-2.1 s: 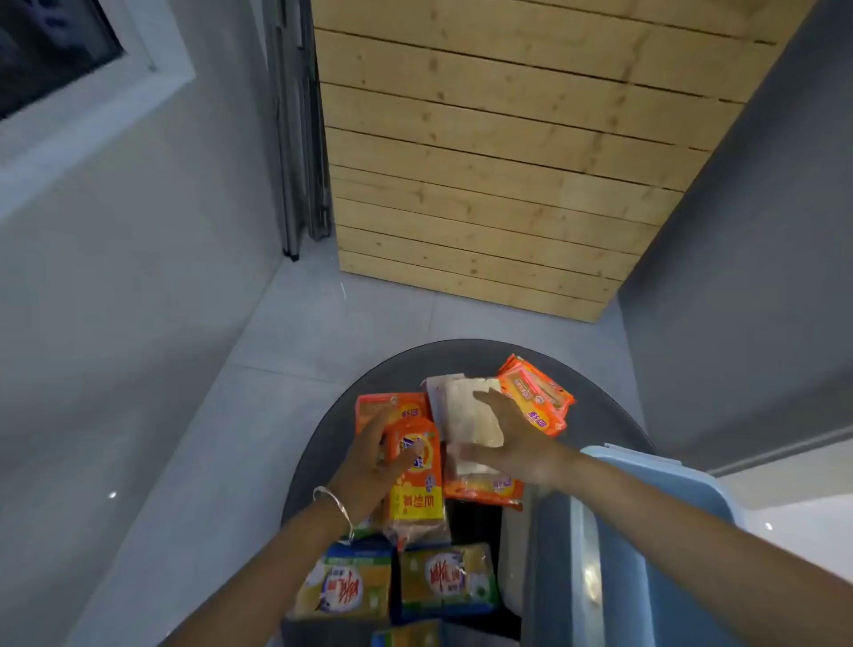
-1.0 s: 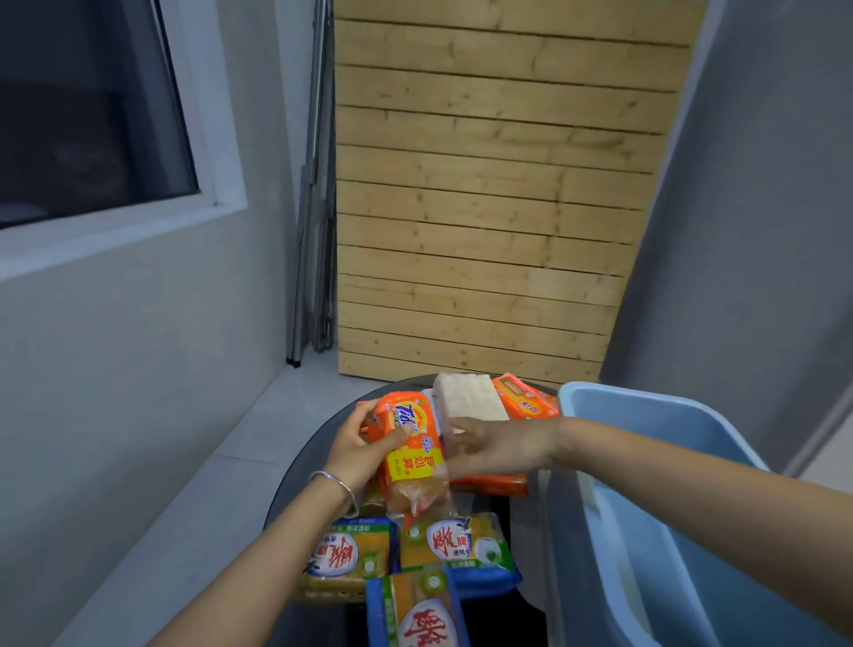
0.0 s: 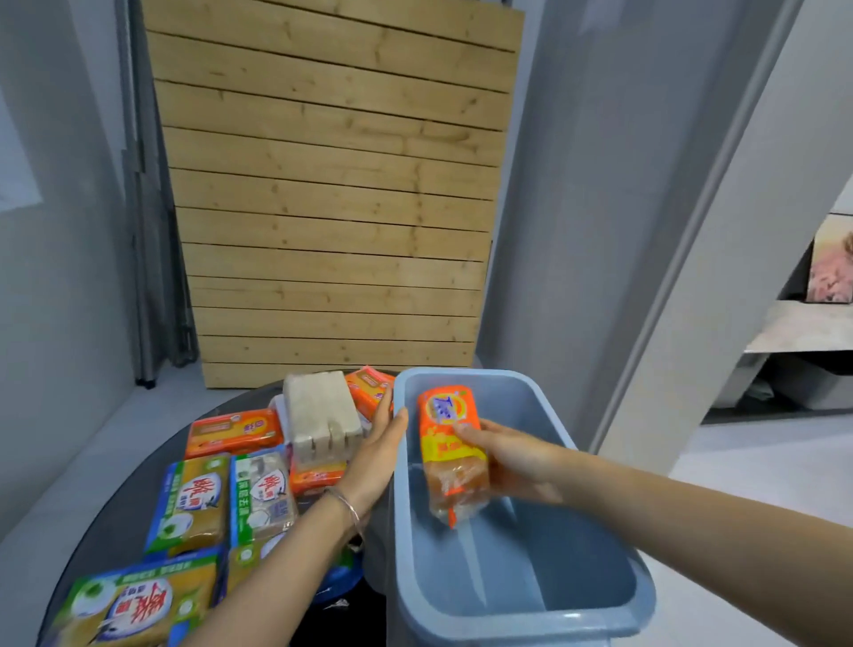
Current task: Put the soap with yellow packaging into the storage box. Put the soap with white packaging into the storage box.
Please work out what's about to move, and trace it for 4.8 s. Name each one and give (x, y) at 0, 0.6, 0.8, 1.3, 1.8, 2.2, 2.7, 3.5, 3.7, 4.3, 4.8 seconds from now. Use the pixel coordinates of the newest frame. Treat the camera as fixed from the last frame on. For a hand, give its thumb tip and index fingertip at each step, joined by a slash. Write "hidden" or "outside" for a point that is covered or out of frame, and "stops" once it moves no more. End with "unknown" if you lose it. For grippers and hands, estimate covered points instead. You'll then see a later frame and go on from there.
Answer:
orange and yellow Tide soap pack: (452, 447) (429, 484) (430, 487) (432, 496) stops
thick blue and yellow soap pack: outside outside outside outside outside (249, 500) (493, 408) (490, 483) (490, 493) stops
left hand: (407, 405)/(395, 379) (401, 405)/(390, 378) (385, 414)/(382, 385) (200, 570)/(219, 544) outside/(210, 579) (222, 496)/(228, 413) (485, 368)/(477, 394) (455, 446)/(461, 437) (458, 412)/(462, 387) (237, 416)/(235, 392) (205, 424)/(207, 409)
right hand: (444, 429)/(433, 430) (419, 458)/(412, 469) (425, 436)/(415, 453) (231, 589)/(210, 577) outside/(216, 625) (244, 555)/(229, 458) (504, 342)/(459, 383) (478, 433)/(477, 447) (479, 413)/(480, 412) (293, 393)/(331, 346) (274, 422)/(349, 377)

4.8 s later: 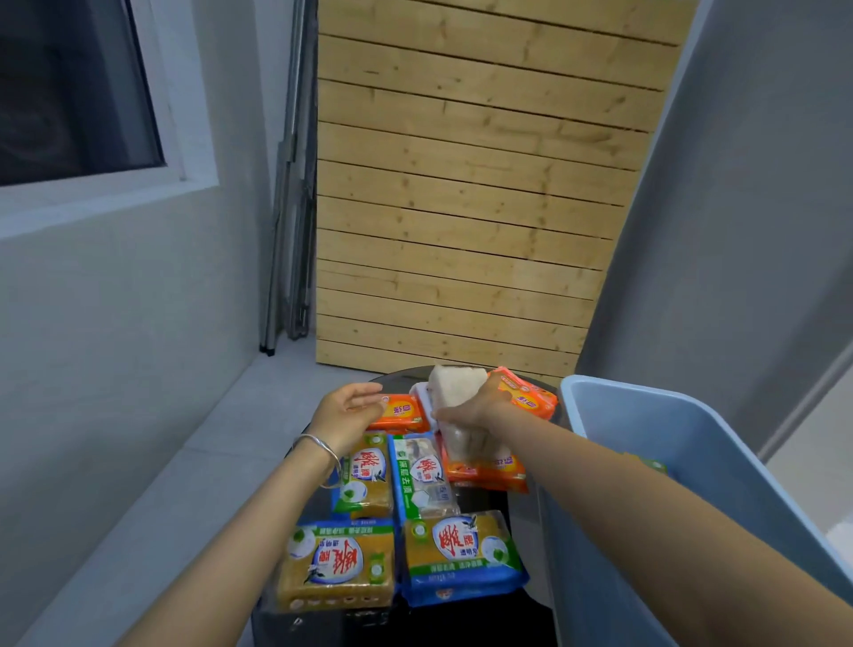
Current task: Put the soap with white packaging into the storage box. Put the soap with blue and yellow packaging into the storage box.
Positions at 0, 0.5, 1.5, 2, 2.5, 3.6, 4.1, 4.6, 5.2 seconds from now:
white soap pack: (461, 404) (476, 364) (636, 449) (637, 458) (655, 467) stops
blue and yellow soap bar: (460, 554) (460, 554) (460, 554) (460, 554) (460, 554) (447, 616) (614, 441) (642, 567) (616, 587)
blue and yellow soap bar: (335, 564) (335, 564) (335, 564) (335, 564) (335, 564) (331, 614) (425, 518) (496, 493) (503, 482)
left hand: (383, 402)/(380, 388) (416, 368)/(414, 360) (584, 434)/(577, 387) (581, 426)/(572, 389) (399, 492)/(391, 495) (374, 600)/(339, 544) (444, 471)/(426, 478) (503, 451)/(485, 461) (514, 439)/(491, 452)
right hand: (430, 409)/(493, 376) (466, 366)/(495, 306) (655, 478)/(610, 392) (649, 477)/(615, 405) (516, 490)/(490, 425) (398, 633)/(430, 563) (622, 399)/(596, 395) (634, 538)/(616, 551) (616, 585)/(610, 594)

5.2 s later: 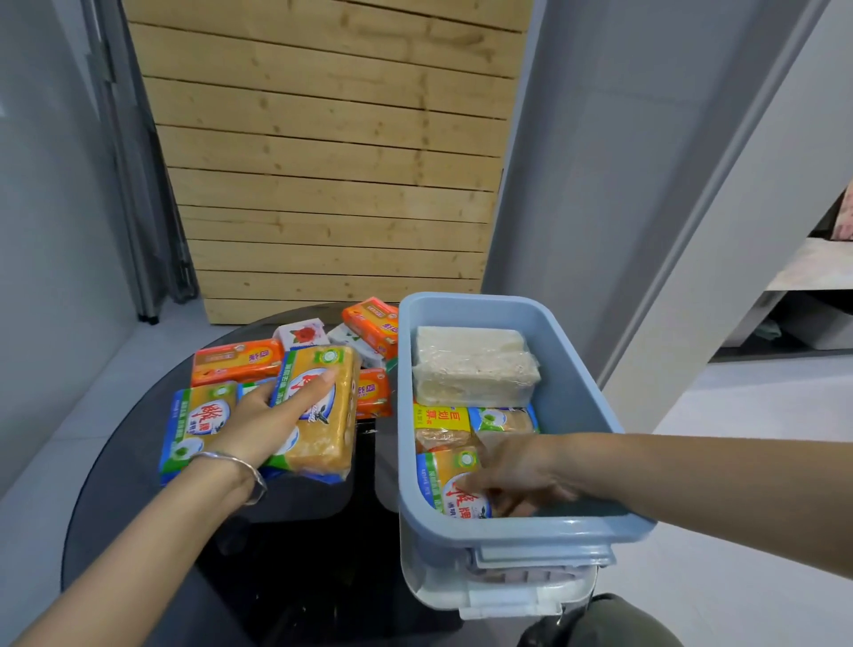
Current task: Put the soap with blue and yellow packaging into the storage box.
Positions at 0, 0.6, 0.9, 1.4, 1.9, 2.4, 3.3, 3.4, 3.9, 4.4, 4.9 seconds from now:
blue and yellow soap bar: (315, 410) (435, 334) (539, 436) (523, 471) (520, 475) (519, 486) (514, 478) stops
pale soap bar in blue and green wrapper: (270, 415) (270, 415) (270, 415) (270, 415) (270, 415) (270, 415) (270, 415) (270, 415) (250, 432) (252, 438) (397, 284)
blue and yellow soap bar: (199, 424) (199, 424) (199, 424) (199, 424) (199, 424) (199, 424) (199, 424) (202, 428) (187, 424) (178, 403) (263, 340)
left hand: (331, 365)/(322, 382) (456, 293)/(433, 283) (557, 392)/(536, 393) (528, 445)/(512, 443) (521, 473)/(509, 444) (432, 386)/(446, 335) (217, 391)/(199, 395) (209, 412)/(188, 425) (182, 425)/(172, 403) (179, 398)/(155, 373) (246, 336)/(232, 315)
right hand: (451, 482)/(452, 490) (539, 333)/(514, 320) (555, 333)/(536, 318) (538, 345)/(526, 330) (534, 354)/(519, 348) (489, 463)/(499, 470) (314, 304)/(318, 325) (283, 359)/(312, 374) (238, 424)/(254, 424) (228, 397)/(254, 394) (415, 264)/(402, 273)

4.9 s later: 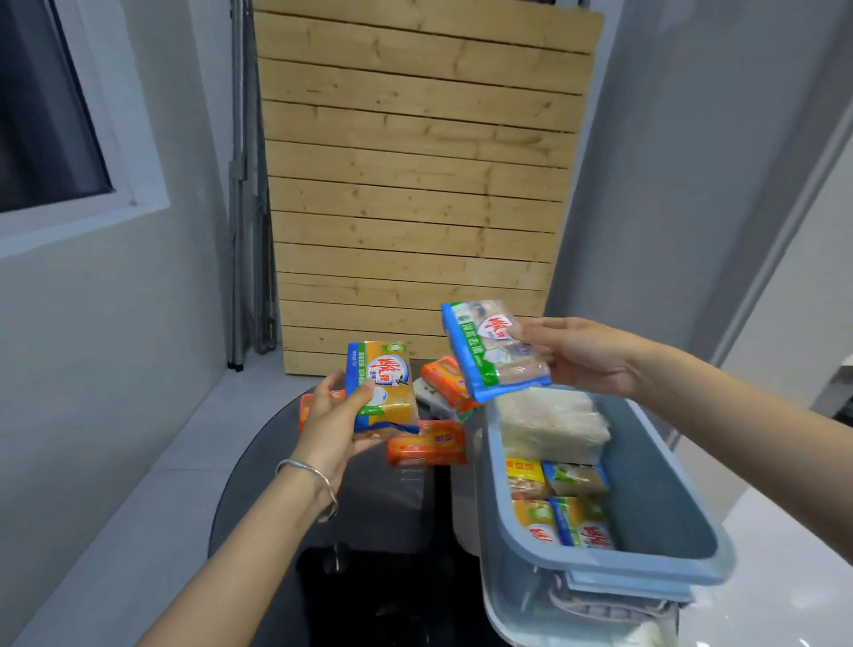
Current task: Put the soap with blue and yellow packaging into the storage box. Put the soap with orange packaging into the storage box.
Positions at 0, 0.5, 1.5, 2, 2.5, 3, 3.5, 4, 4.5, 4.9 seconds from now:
pale soap bar in blue and green wrapper: (494, 348) (541, 498) (539, 517) stops
blue and yellow soap bar: (382, 387) (435, 379) (511, 380) (542, 413) (612, 504) (601, 525) stops
orange soap bar: (449, 382) (449, 382) (449, 382) (449, 382) (449, 382) (449, 382) (449, 382) (449, 382) (452, 379) (431, 363)
orange soap bar: (315, 407) (315, 407) (315, 407) (315, 407) (315, 407) (315, 407) (315, 407) (315, 407) (346, 407) (331, 397)
left hand: (371, 383)/(356, 366) (423, 375)/(413, 363) (506, 384)/(488, 362) (543, 377)/(546, 390) (604, 486)/(593, 472) (559, 473)/(557, 455) (540, 466)/(550, 472) (372, 394)/(364, 371) (351, 423)/(334, 381) (345, 409)/(316, 385)
right hand: (506, 332)/(495, 339) (559, 514)/(543, 464) (533, 485)/(548, 510) (578, 389)/(556, 387) (618, 379)/(604, 372) (590, 434)/(595, 463) (582, 483)/(593, 495) (506, 357)/(502, 358) (434, 385)/(456, 364) (411, 369)/(427, 355)

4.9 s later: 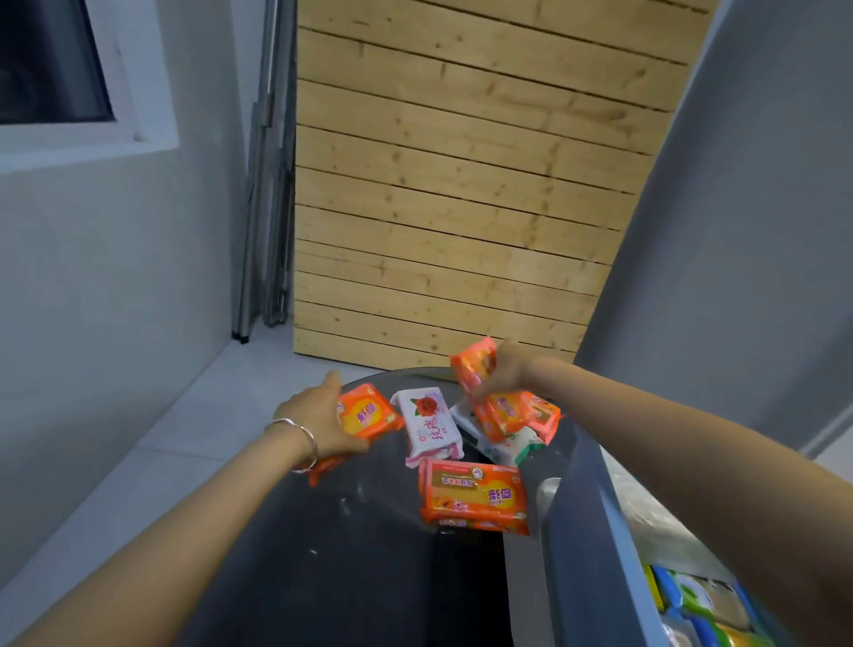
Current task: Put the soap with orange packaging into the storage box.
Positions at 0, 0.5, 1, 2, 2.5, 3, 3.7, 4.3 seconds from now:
orange soap bar: (490, 388) (621, 373) outside outside stops
orange soap bar: (357, 420) (467, 434) (590, 503) outside outside outside stops
orange soap bar: (473, 495) (473, 495) (473, 495) (473, 495) (473, 495) (473, 495) (480, 493) (623, 412)
left hand: (373, 437)/(338, 399) (490, 376)/(478, 412) (618, 435)/(561, 410) (832, 598)/(784, 577) outside/(728, 621) (663, 440)/(677, 423) (490, 521)/(472, 459) (679, 453)/(619, 378)
right hand: (463, 393)/(482, 373) (616, 333)/(598, 331) (704, 595)/(684, 561) (797, 468)/(780, 465) (770, 480)/(762, 484) (746, 451)/(735, 446) (598, 412)/(572, 400) (760, 358)/(711, 349)

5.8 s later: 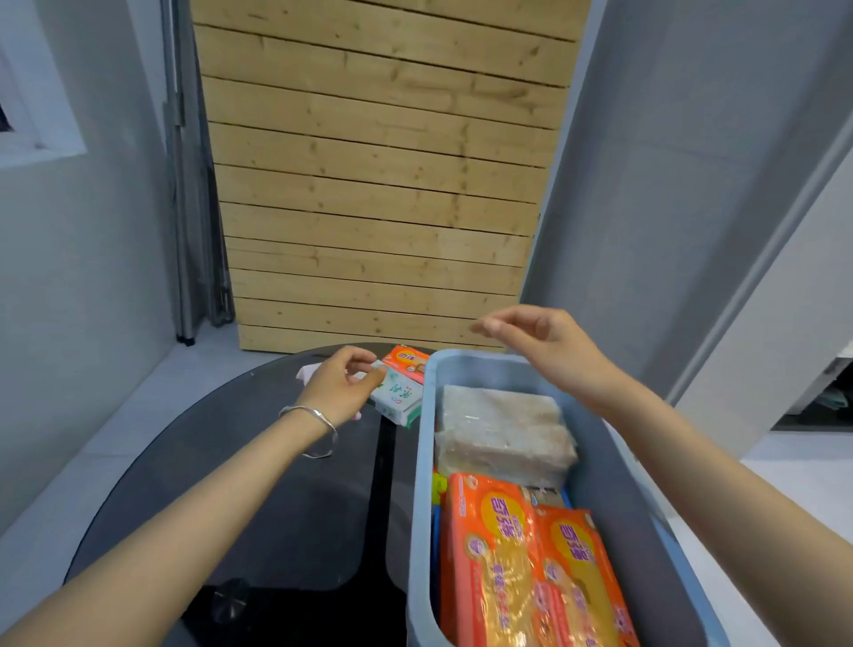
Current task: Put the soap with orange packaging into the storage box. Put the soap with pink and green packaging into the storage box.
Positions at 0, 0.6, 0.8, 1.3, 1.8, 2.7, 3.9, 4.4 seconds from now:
orange soap bar: (408, 363) (424, 369) (426, 371) (424, 367) (415, 356) (554, 365) (595, 568) (595, 568)
pink soap bar with rose picture: (309, 376) (309, 376) (309, 376) (309, 376) (309, 376) hidden hidden (327, 383)
left hand: (383, 362)/(377, 355) (433, 360)/(390, 355) (432, 364)/(397, 356) (428, 378)/(409, 360) (424, 365)/(406, 342) (565, 312)/(576, 363) (417, 376)/(422, 365) (358, 400)/(311, 384)
right hand: (488, 321)/(472, 324) (499, 299)/(482, 313) (497, 298)/(480, 312) (498, 299)/(481, 312) (485, 309)/(476, 321) (598, 319)/(608, 321) (502, 404)/(490, 388) (426, 353)/(427, 348)

